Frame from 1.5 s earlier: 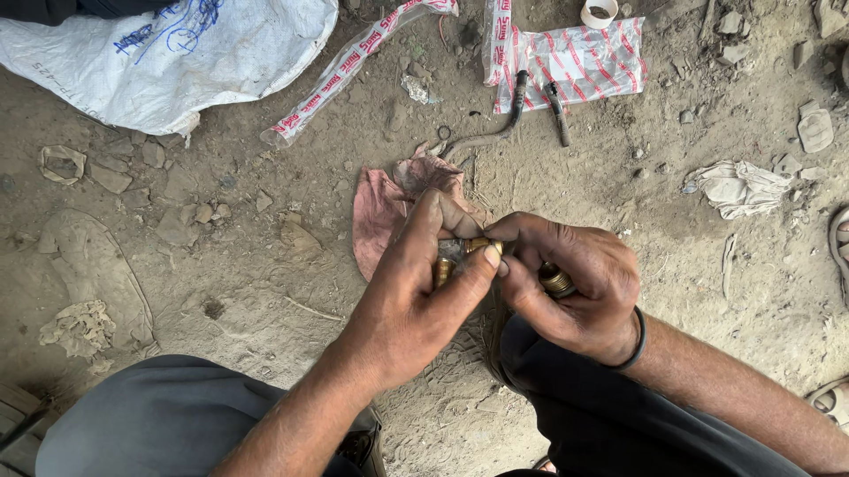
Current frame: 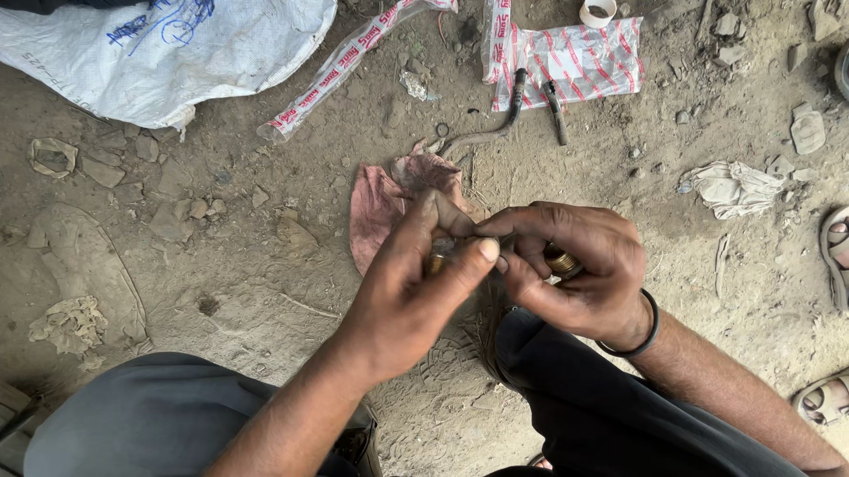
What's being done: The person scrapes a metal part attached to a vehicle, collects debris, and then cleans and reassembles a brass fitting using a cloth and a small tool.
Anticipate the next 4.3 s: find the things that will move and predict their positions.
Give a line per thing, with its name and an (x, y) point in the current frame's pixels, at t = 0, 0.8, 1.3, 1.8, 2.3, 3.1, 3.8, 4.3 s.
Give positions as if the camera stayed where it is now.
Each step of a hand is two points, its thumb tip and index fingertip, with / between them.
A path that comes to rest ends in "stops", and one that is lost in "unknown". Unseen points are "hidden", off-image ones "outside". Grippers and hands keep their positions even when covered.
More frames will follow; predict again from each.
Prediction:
brass and grey metal valve fitting: (452, 252) (472, 255) (472, 253) (465, 251) (471, 260) (473, 251) stops
threaded brass cap: (562, 261) (556, 274) (546, 276) (552, 268) (550, 279) (546, 282) hidden hidden
left hand: (487, 246)/(472, 247) (492, 270)/(470, 209) (494, 272)/(468, 208) (485, 260)/(466, 232) (486, 272)/(471, 239) (486, 269)/(461, 229) (490, 262)/(471, 235) (475, 248)/(452, 215)
right hand: (505, 255)/(494, 223) (493, 257)/(517, 232) (493, 256)/(512, 230) (494, 258)/(507, 228) (497, 251)/(512, 232) (498, 240)/(496, 223) (507, 240)/(499, 216) (497, 235)/(485, 211)

